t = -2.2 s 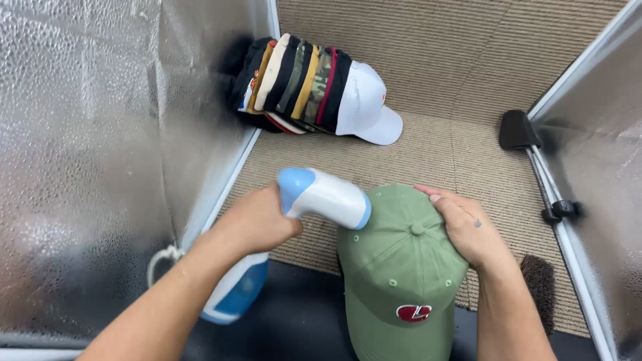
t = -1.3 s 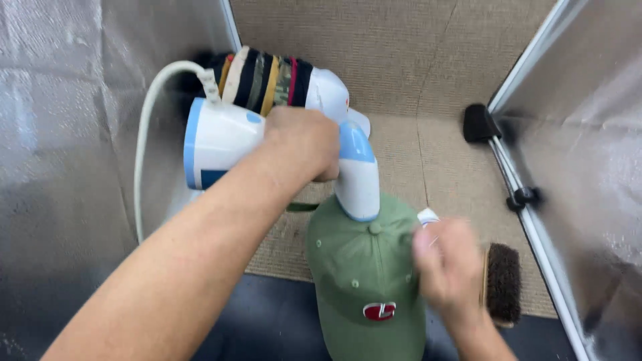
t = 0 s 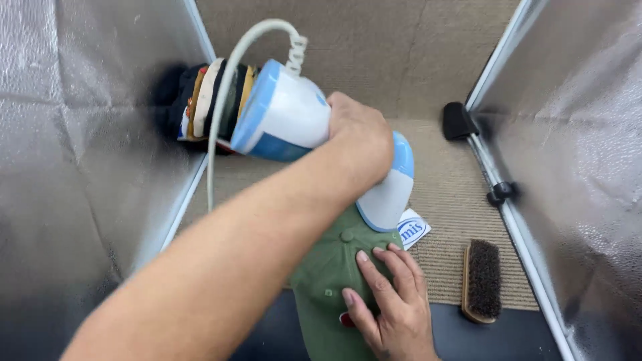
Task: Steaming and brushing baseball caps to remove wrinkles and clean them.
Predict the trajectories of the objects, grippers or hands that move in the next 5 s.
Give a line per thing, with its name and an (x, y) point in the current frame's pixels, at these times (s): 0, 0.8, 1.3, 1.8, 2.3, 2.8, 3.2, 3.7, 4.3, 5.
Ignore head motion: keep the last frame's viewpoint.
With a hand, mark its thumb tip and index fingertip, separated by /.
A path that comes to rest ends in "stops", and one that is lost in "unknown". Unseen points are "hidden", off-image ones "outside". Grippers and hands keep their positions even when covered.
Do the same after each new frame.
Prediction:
white and blue handheld steamer: (331, 135) (290, 151) (140, 294) (255, 296) outside (252, 293) (285, 347) (290, 319) (247, 356) (282, 304)
green baseball cap: (339, 276) (339, 276) (339, 276) (348, 282) (346, 259) (333, 255) (354, 239) (353, 239) (334, 249) (342, 251)
left hand: (366, 164)/(369, 147) (331, 180)/(332, 149) (183, 281)/(174, 261) (265, 270)/(275, 252) outside/(301, 301) (253, 273)/(275, 251) (289, 334)/(309, 308) (293, 299)/(305, 274) (249, 322)/(254, 323) (270, 263)/(282, 251)
right hand: (349, 291)/(361, 256) (351, 292)/(364, 258) (356, 297)/(365, 256) (400, 319)/(411, 270) (379, 209)/(377, 187) (381, 272)/(396, 241) (383, 207)/(372, 188) (385, 203)/(361, 188) (326, 220)/(343, 186) (375, 219)/(395, 196)

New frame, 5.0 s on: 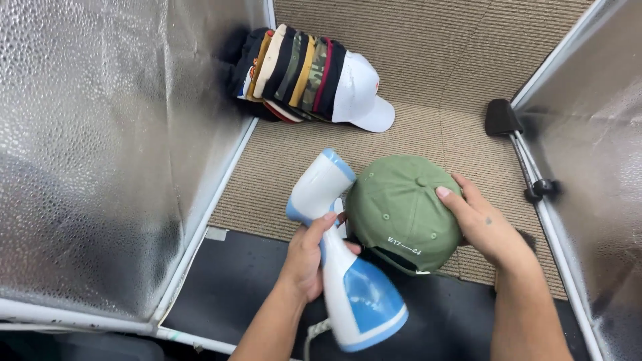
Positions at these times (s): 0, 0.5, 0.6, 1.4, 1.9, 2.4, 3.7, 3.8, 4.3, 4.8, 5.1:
white and blue handheld steamer: (337, 256) (338, 282) (315, 283) (319, 291) (312, 282) (288, 244) (320, 299) (328, 301) (343, 309) (337, 302) (306, 267)
left hand: (334, 215)/(337, 210) (341, 248)/(345, 247) (325, 253)/(322, 251) (340, 268)/(325, 258) (334, 256)/(325, 246) (324, 226)/(314, 217) (343, 282)/(330, 274) (350, 283)/(338, 276) (363, 304)/(344, 297) (361, 300)/(344, 294) (331, 234)/(324, 234)
right hand: (441, 187)/(452, 173) (442, 180)/(436, 170) (438, 173)/(438, 159) (409, 157)/(400, 158) stops

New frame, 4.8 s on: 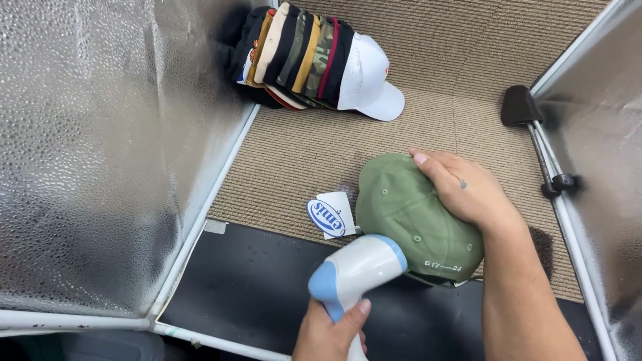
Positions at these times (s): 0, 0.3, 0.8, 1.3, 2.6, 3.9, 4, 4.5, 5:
white and blue handheld steamer: (341, 304) (309, 268) (295, 255) (335, 144) (337, 224) (409, 214) (403, 216) (388, 215) (403, 219)
left hand: (366, 304)/(348, 295) (334, 234)/(327, 232) (324, 248)/(306, 216) (381, 149)/(378, 125) (417, 229)/(416, 213) (484, 215)/(473, 192) (466, 224)/(477, 176) (451, 214)/(460, 191) (469, 222)/(477, 210)
right hand: (418, 154)/(409, 156) (418, 154)/(408, 156) (440, 155)/(427, 152) (410, 235)/(450, 157) (454, 168)/(428, 157) (438, 189)/(421, 166) (438, 166)/(418, 162) stops

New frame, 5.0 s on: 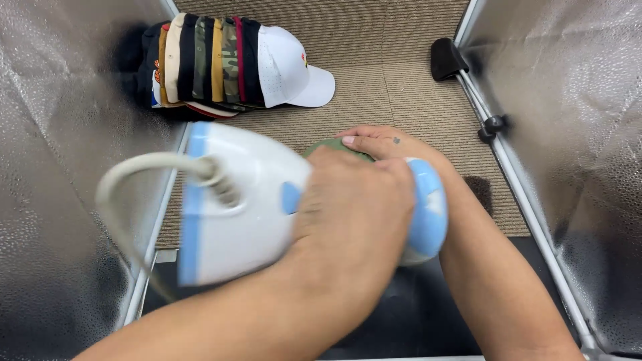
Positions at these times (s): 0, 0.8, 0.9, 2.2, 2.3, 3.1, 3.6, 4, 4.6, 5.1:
white and blue handheld steamer: (306, 206) (263, 292) (265, 297) (243, 255) (234, 271) (236, 144) (266, 122) (195, 164) (205, 169) (304, 193)
left hand: (366, 193)/(374, 179) (279, 285)/(253, 265) (285, 280)/(258, 269) (268, 231)/(264, 228) (263, 255)/(268, 243) (283, 132)/(275, 121) (303, 109)/(301, 112) (247, 152)/(243, 136) (247, 153)/(254, 135) (364, 188)/(377, 195)
right hand: (346, 141)/(332, 142) (343, 140)/(331, 146) (343, 137)/(333, 145) (341, 141)/(329, 147) (337, 139)/(324, 143) (332, 120)/(322, 108) (353, 100)/(339, 80) (354, 108)/(342, 96) (357, 106)/(341, 102) (383, 113)/(353, 132)

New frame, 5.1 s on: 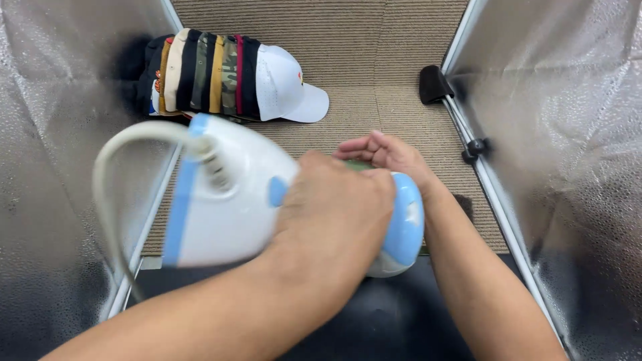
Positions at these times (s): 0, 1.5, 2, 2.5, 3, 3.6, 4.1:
white and blue handheld steamer: (291, 206) (163, 264) (146, 159) stops
wooden brush with dark bristles: (462, 210) (462, 210) (462, 210) (462, 210) (462, 210) (440, 223) (462, 201)
left hand: (350, 203)/(363, 210) (195, 245)/(170, 223) (163, 147)/(106, 147) (170, 151)/(135, 160) (169, 190)/(124, 188) (378, 289)/(377, 290) (362, 273)/(356, 288)
right hand: (371, 132)/(342, 149) (347, 154)/(332, 157) (346, 156)/(334, 157) (346, 156)/(332, 157) (433, 185)/(457, 171) (450, 250)/(458, 249) (497, 215)/(475, 181)

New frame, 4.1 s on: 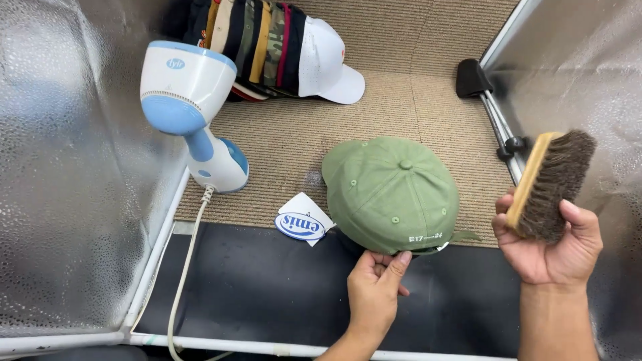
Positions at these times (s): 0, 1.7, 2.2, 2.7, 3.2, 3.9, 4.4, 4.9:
green baseball cap: (391, 195) (391, 195) (391, 195) (391, 195) (405, 176) (401, 180) (395, 183) (394, 183)
wooden brush with dark bristles: (550, 187) (335, 252) (324, 124) (390, 123) (394, 220) (503, 183) (480, 184) (546, 198)
right hand: (565, 206)/(539, 172) (349, 272)/(343, 261) (341, 141)/(339, 134) (395, 136)/(390, 133) (392, 260)/(381, 229) (486, 193)/(486, 175) (483, 182)/(477, 185) (446, 112)/(430, 108)

